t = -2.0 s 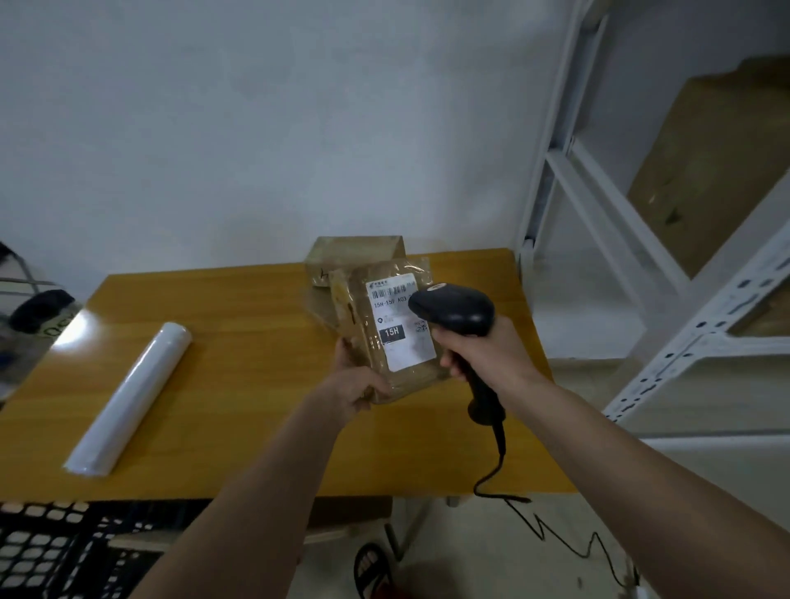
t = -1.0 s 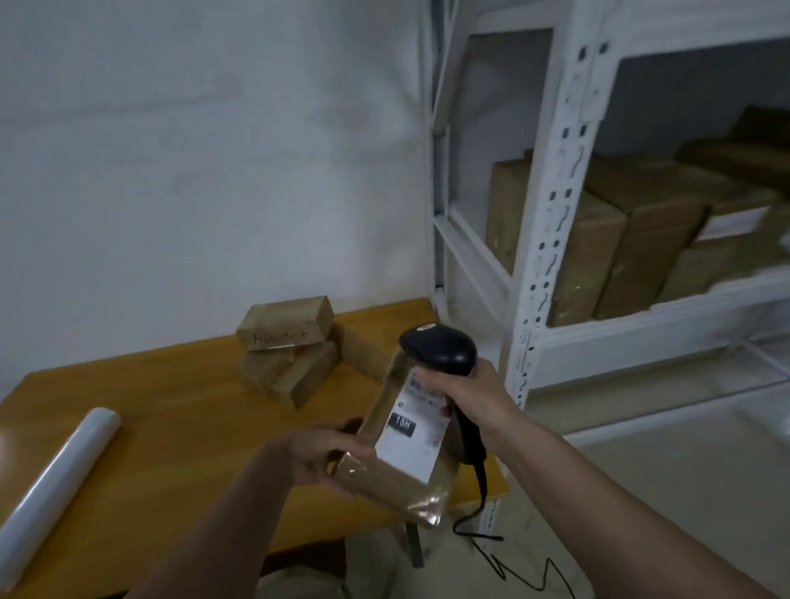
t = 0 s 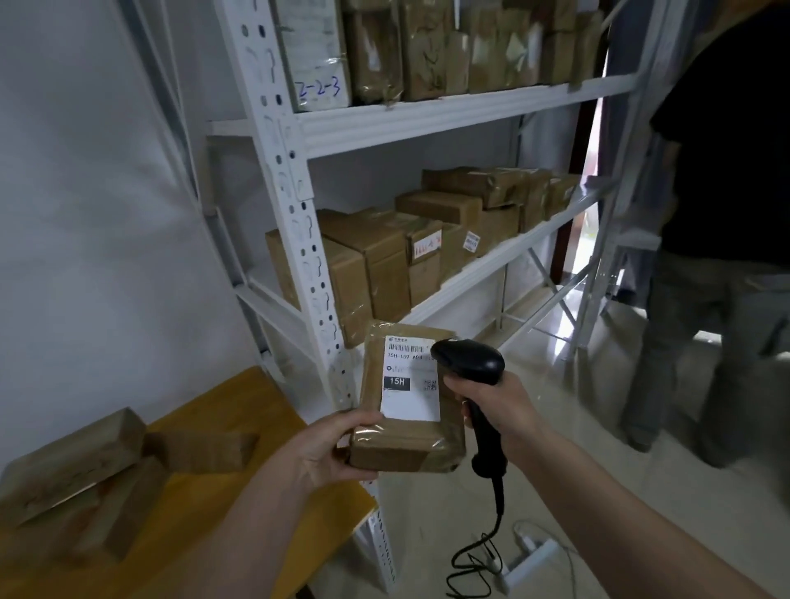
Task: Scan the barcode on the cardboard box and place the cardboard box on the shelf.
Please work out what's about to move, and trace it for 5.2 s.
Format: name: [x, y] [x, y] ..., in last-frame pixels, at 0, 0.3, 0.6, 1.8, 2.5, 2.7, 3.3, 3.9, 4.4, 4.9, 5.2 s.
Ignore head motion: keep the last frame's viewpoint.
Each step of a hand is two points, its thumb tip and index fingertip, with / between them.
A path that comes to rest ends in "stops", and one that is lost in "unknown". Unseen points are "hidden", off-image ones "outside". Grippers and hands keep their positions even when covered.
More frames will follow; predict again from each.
black corded barcode scanner: [473, 373] [552, 322] [620, 290] [634, 230] [666, 161] [652, 158] [596, 168] stops
taped cardboard box with white 15H label: [410, 395] [480, 347] [547, 309] [577, 224] [615, 169] [603, 171] [555, 184] [554, 176] [554, 171] [548, 174] [543, 172]
left hand: [390, 424]/[384, 422] [474, 354]/[457, 363] [550, 304]/[527, 319] [570, 222]/[566, 222] [626, 166]/[620, 170] [622, 168]/[616, 171] [580, 175]/[570, 188] [585, 168]/[571, 185] [597, 167]/[573, 171] [592, 169]/[567, 174] [576, 179]/[579, 170]
right hand: [444, 382]/[450, 383] [523, 325]/[529, 320] [593, 295]/[598, 289] [612, 231]/[620, 227] [651, 163]/[655, 162] [638, 161]/[644, 158] [586, 170]/[587, 170] [583, 171]/[586, 170] [584, 169]/[584, 173] [578, 176]/[581, 178] [582, 172]/[584, 170]

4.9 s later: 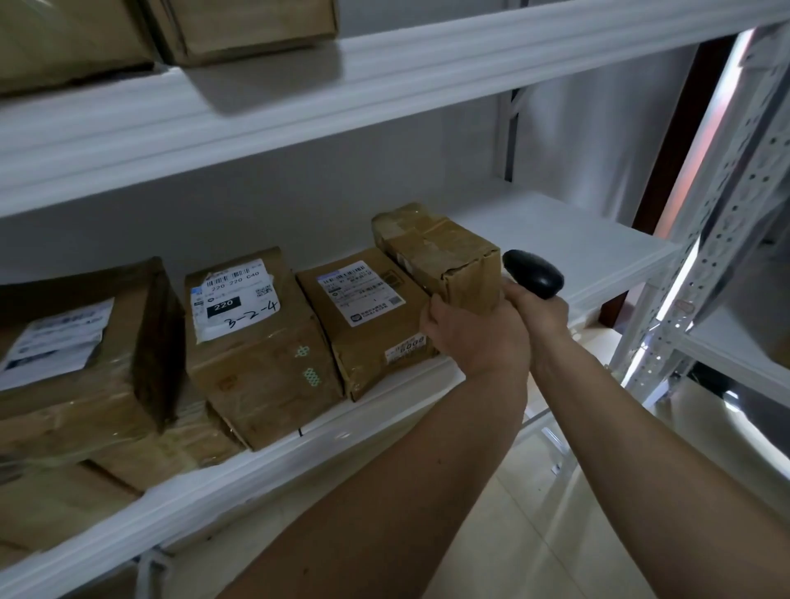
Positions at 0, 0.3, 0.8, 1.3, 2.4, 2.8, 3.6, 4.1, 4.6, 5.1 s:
black corded barcode scanner: [533, 275] [487, 305] outside outside outside outside outside outside outside outside
left hand: [496, 301]/[442, 291] [427, 334]/[429, 316] outside outside outside outside outside outside outside outside
right hand: [499, 284]/[509, 289] [453, 313]/[462, 309] outside outside outside outside outside outside outside outside

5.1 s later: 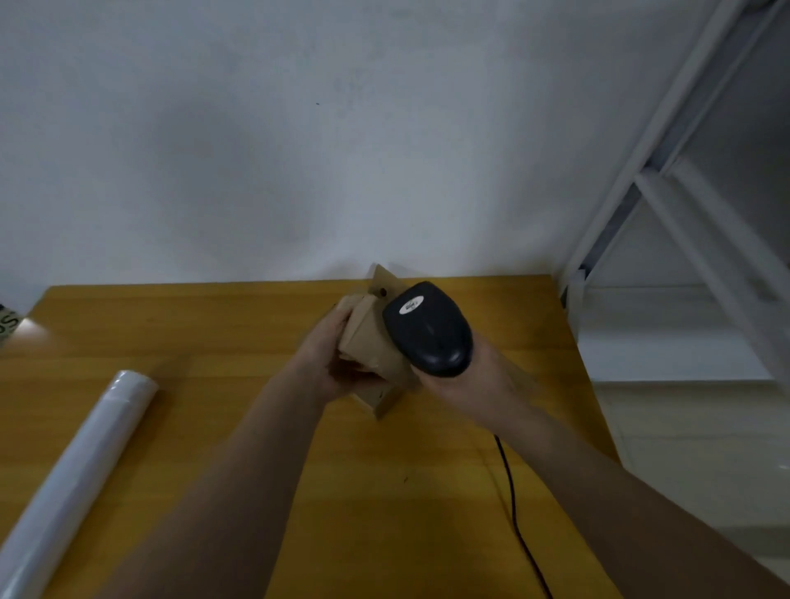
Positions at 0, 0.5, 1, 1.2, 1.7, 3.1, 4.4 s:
black corded barcode scanner: [428, 331] [412, 375] [495, 387] [531, 408] [601, 421] outside hidden
oblong cardboard box with handwriting and pale label: [378, 340] [380, 405] [392, 385] [397, 368] [408, 359] [496, 584] hidden
left hand: [365, 304]/[384, 326] [391, 406]/[389, 412] [386, 397]/[356, 385] [388, 382]/[353, 355] [398, 373]/[366, 344] [491, 571]/[468, 503] unknown
right hand: [399, 360]/[408, 314] [391, 408]/[391, 393] [475, 420]/[484, 424] [514, 443]/[522, 453] [571, 459]/[614, 512] outside unknown

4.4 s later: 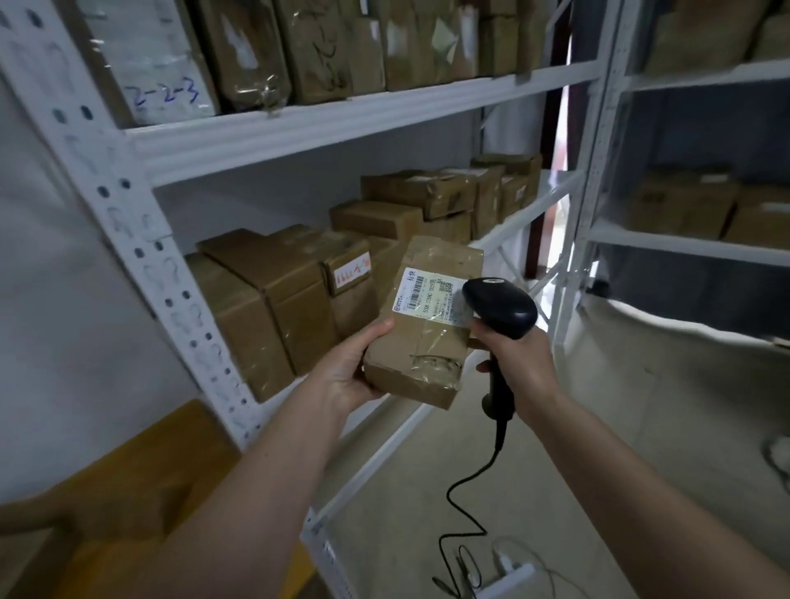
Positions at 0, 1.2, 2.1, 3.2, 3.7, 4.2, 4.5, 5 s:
black corded barcode scanner: [500, 319] [450, 186] [421, 188] [416, 202] [421, 203] [357, 313] [259, 409] [126, 540]
oblong cardboard box with handwriting and pale label: [425, 321] [376, 202] [359, 212] [358, 224] [357, 226] [357, 226] [357, 226] hidden
left hand: [404, 329]/[397, 331] [416, 188]/[389, 220] [367, 190]/[364, 232] [371, 209]/[371, 244] [354, 245]/[365, 258] [310, 343]/[317, 344] [208, 463]/[207, 469] outside
right hand: [467, 318]/[479, 309] [427, 191]/[432, 185] [402, 192]/[410, 183] [401, 209]/[405, 203] [409, 210]/[408, 203] [349, 337]/[350, 332] [253, 445]/[257, 443] [94, 588]/[109, 584]

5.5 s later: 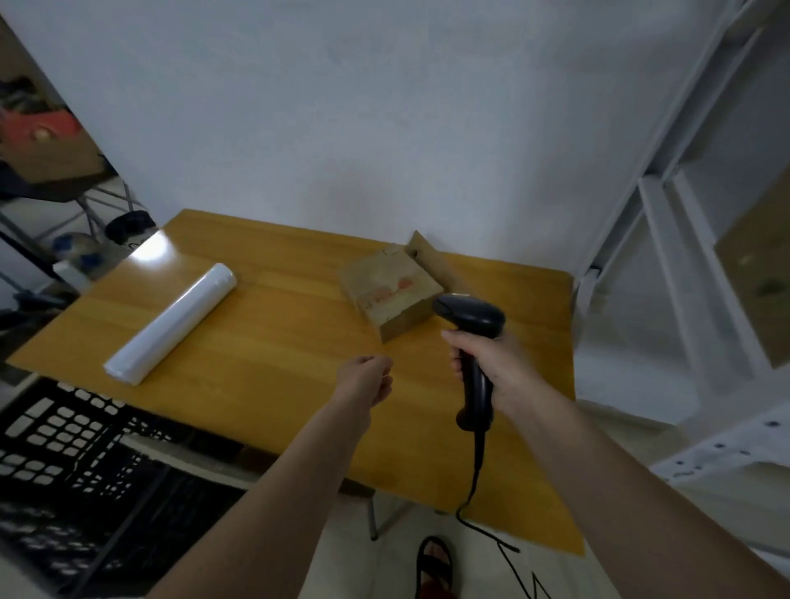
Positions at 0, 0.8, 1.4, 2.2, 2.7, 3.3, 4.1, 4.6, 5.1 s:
black corded barcode scanner: [473, 329] [441, 277] [437, 268] [433, 292] [432, 307] [413, 281] [427, 334] [495, 498] outside
flat square cardboard box with red print and 220 label: [390, 291] [385, 285] [398, 289] [399, 285] [381, 318] [378, 268] [390, 301] [413, 347] [482, 431]
left hand: [389, 362]/[388, 366] [390, 305]/[369, 299] [384, 291]/[380, 310] [404, 309]/[366, 263] [353, 314]/[349, 306] [338, 261]/[346, 234] [345, 292]/[364, 258] [362, 370]/[393, 315] [439, 494]/[475, 406]
right hand: [437, 335]/[443, 338] [419, 269]/[432, 271] [418, 270]/[415, 277] [414, 288]/[423, 284] [410, 314]/[412, 320] [400, 301]/[398, 279] [405, 358]/[407, 328] [452, 520]/[454, 512] outside

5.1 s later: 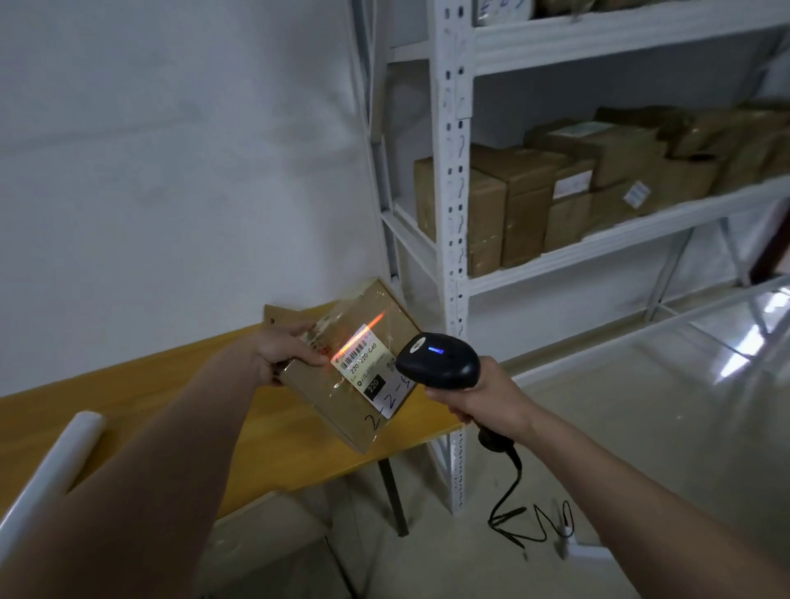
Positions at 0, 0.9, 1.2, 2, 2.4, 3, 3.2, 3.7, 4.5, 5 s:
black corded barcode scanner: [441, 364] [782, 350] outside outside outside outside outside outside outside outside
flat square cardboard box with red print and 220 label: [354, 364] [680, 324] [762, 293] outside outside outside outside outside outside outside
left hand: [327, 367]/[330, 330] [620, 323]/[605, 325] [696, 316]/[683, 310] outside/[780, 239] outside outside outside outside outside outside
right hand: [426, 397]/[426, 387] [725, 348]/[751, 336] outside outside outside outside outside outside outside outside

